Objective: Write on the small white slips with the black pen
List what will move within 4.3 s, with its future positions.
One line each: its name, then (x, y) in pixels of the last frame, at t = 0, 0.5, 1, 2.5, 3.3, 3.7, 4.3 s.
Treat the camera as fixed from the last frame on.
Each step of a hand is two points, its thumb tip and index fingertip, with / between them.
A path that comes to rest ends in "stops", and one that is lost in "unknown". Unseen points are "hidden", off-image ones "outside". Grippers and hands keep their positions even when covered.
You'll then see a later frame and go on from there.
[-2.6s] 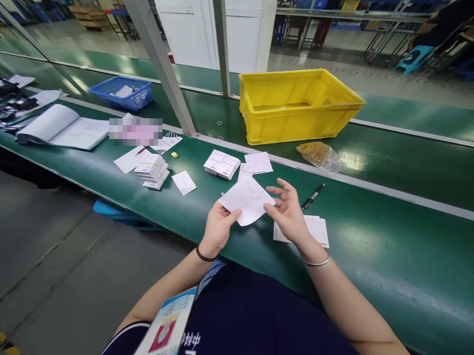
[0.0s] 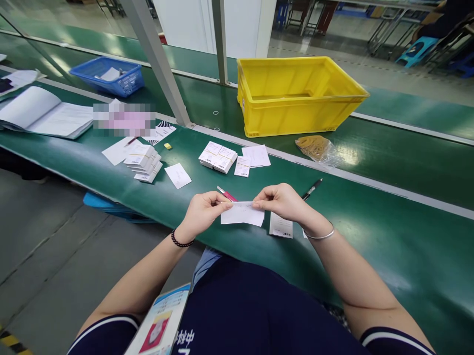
white paper sheet: (242, 213) (211, 195) (213, 203) (211, 207) stops
red utility knife: (227, 194) (227, 194) (229, 200) (230, 225) (228, 222) (226, 215) (221, 202)
left hand: (233, 202)/(228, 206) (198, 207)/(198, 209) (206, 225)/(214, 220) (213, 214)/(217, 206) stops
right hand: (252, 205)/(255, 207) (243, 200)/(238, 195) (244, 214)/(244, 208) (250, 245)/(239, 229) (250, 240)/(236, 223) (246, 233)/(233, 216) (236, 214)/(227, 202)

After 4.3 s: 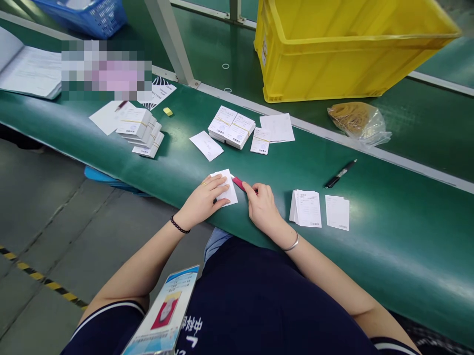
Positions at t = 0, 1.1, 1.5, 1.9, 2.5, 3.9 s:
red utility knife: (238, 183) (236, 178) (238, 174) (243, 172) (195, 121) (175, 99)
left hand: (228, 199)/(230, 190) (226, 197)/(228, 189) (226, 198)/(228, 189) (225, 197)/(229, 188) (222, 200)/(227, 189) (145, 130)/(98, 107)
right hand: (254, 197)/(242, 183) (252, 193)/(241, 179) (255, 191)/(245, 176) (251, 180)/(247, 188) (190, 119)/(184, 113) (204, 165)/(206, 158)

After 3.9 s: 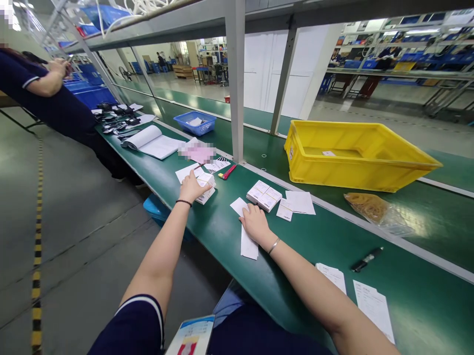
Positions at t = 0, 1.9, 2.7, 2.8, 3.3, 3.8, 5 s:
staggered stack of banded white cards: (205, 187) (267, 201) (280, 214) (277, 214) (276, 222) (275, 226) (297, 247)
small white paper slip: (239, 206) (258, 207) (266, 210) (263, 211) (261, 221) (258, 225) (270, 243)
right hand: (241, 218)/(243, 213) (267, 208)/(270, 206) (357, 218)/(358, 213) (398, 225)/(394, 222) (383, 217)/(381, 215) (416, 224)/(411, 226) (321, 230)/(321, 233)

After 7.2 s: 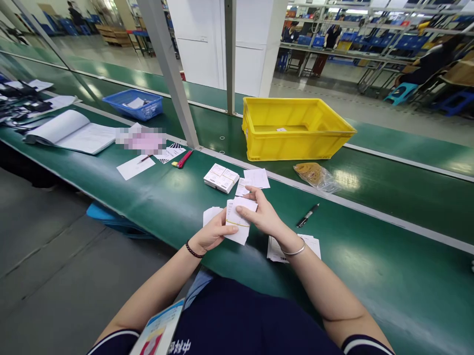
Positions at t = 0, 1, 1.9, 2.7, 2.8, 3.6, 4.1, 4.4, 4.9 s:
white paper sheet: (211, 215) (211, 215) (211, 215) (211, 215) (211, 215) (217, 220) (218, 219) (210, 224) (210, 224)
staggered stack of banded white cards: (240, 217) (161, 183) stops
thick stack of banded white cards: (221, 178) (221, 178) (217, 176) (227, 176) (232, 174) (210, 170) (206, 174) (206, 174) (211, 170)
right hand: (235, 207)/(244, 187) (263, 193)/(262, 190) (215, 193)/(223, 170) (228, 188)/(231, 166) (230, 182)/(237, 160) (210, 180)/(208, 158) (207, 190)/(205, 165) (205, 175)/(204, 164) (210, 174)/(218, 150)

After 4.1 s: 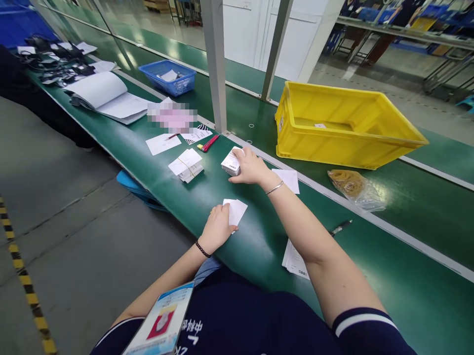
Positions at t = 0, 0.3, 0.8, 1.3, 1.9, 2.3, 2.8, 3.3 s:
thick stack of banded white cards: (233, 163) (233, 163) (238, 160) (237, 163) (245, 168) (250, 176) (257, 191) (248, 196)
left hand: (234, 228)/(232, 209) (225, 203)/(224, 195) (235, 158)/(230, 151) (239, 156)/(237, 161) (247, 165)/(248, 157) (249, 175)/(255, 160) (253, 190)/(246, 162) (237, 195)/(237, 172)
right hand: (231, 181)/(232, 153) (232, 164)/(232, 152) (237, 164)/(250, 139) (241, 158)/(246, 157) (248, 170)/(256, 159) (264, 181)/(271, 163) (364, 202)/(356, 201) (355, 191)/(357, 195)

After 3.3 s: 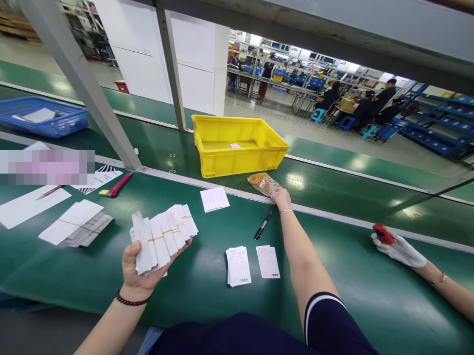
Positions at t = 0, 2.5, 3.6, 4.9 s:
thick stack of banded white cards: (164, 235) (171, 287) (182, 308) (173, 205)
right hand: (269, 190)/(273, 192) (227, 239)/(222, 229) (188, 332)/(174, 311) (180, 182)/(175, 187)

